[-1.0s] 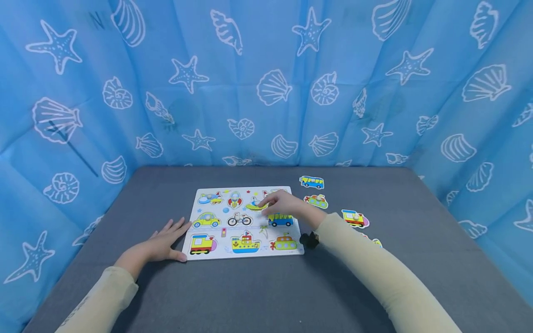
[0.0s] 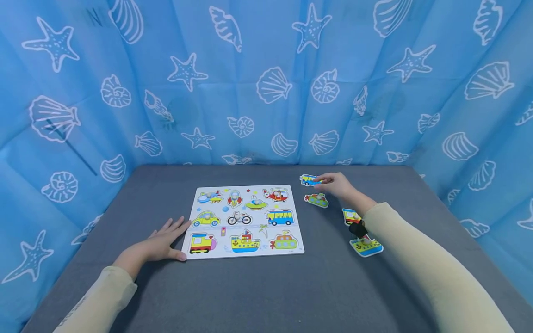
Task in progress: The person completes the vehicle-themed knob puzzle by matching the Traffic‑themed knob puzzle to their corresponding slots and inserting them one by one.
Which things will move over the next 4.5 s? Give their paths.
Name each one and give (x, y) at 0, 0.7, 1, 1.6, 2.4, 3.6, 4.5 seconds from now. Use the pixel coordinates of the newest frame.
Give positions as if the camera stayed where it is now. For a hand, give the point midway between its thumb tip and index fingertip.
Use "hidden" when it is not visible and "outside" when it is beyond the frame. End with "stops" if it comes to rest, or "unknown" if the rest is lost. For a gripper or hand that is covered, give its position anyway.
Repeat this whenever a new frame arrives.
blue bus puzzle piece: (312, 180) (312, 180) (311, 181) (312, 183) (310, 185) (306, 199) (293, 211)
right hand: (319, 184) (320, 179) (319, 180) (319, 183) (317, 183) (309, 197) (296, 209)

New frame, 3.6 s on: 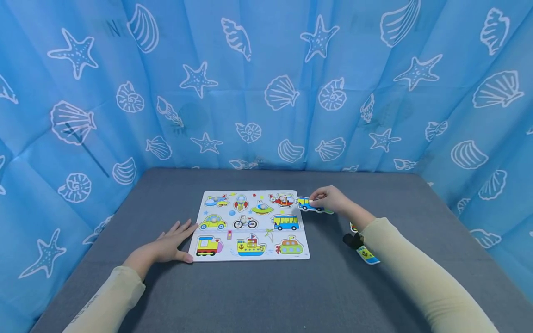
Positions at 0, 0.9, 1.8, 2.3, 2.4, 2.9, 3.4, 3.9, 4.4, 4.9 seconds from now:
blue bus puzzle piece: (312, 204) (298, 216) (287, 221) stops
right hand: (315, 202) (302, 214) (291, 221) (290, 221) (290, 221) (302, 210) (334, 205) (361, 214) (368, 218) (368, 222)

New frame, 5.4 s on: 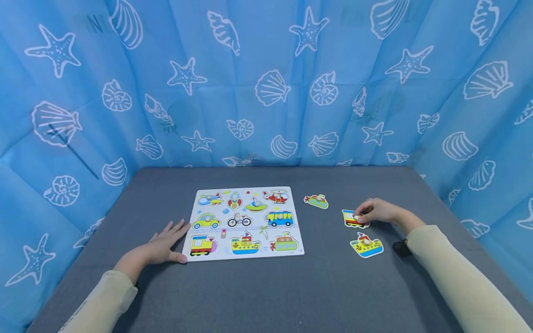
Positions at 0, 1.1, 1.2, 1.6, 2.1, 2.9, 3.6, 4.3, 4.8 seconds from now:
train puzzle piece: (356, 218) (353, 212) (352, 211) (342, 214) (327, 216) (294, 218) (268, 221) (252, 226) (235, 234)
right hand: (361, 219) (357, 211) (356, 210) (346, 212) (331, 214) (297, 217) (272, 221) (255, 226) (238, 233)

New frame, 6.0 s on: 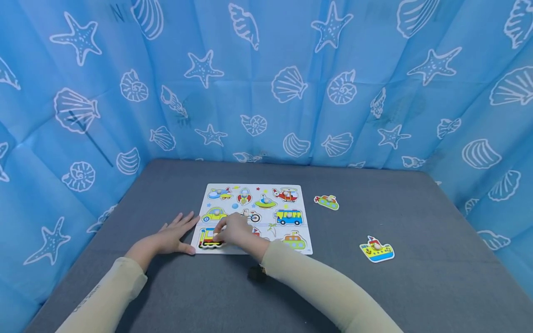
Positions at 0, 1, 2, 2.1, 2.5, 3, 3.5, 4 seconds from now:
right hand: (219, 237) (218, 233) (287, 217) (295, 219) (322, 222) (348, 234) (369, 239) (380, 244)

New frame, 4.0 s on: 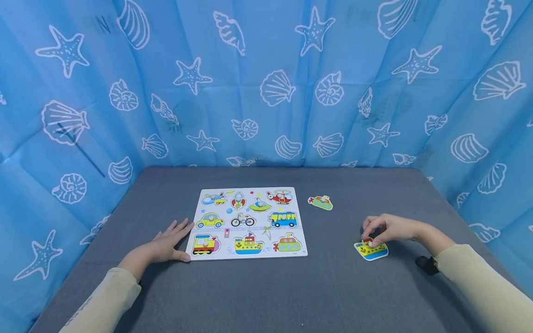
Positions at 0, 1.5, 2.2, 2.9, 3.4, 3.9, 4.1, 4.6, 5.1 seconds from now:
ship puzzle piece: (371, 248) (363, 246) (341, 230) (322, 228) (308, 231) (295, 232) (291, 233) (277, 238) (270, 240)
right hand: (373, 242) (366, 243) (344, 227) (325, 226) (311, 228) (300, 230) (295, 231) (282, 234) (274, 237)

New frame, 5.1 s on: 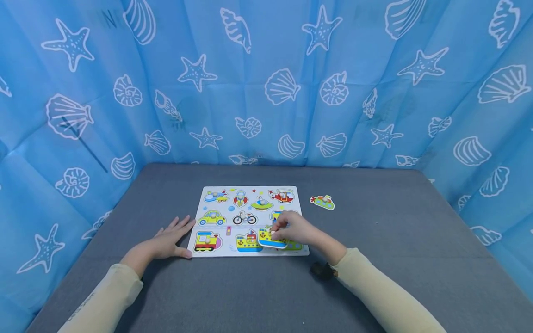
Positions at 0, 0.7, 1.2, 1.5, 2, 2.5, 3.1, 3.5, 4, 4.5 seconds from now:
ship puzzle piece: (272, 239) (256, 241) (250, 243) stops
right hand: (276, 236) (259, 239) (252, 240) (252, 240) (268, 228) (303, 214) (331, 197) (332, 195) (330, 197) (328, 200)

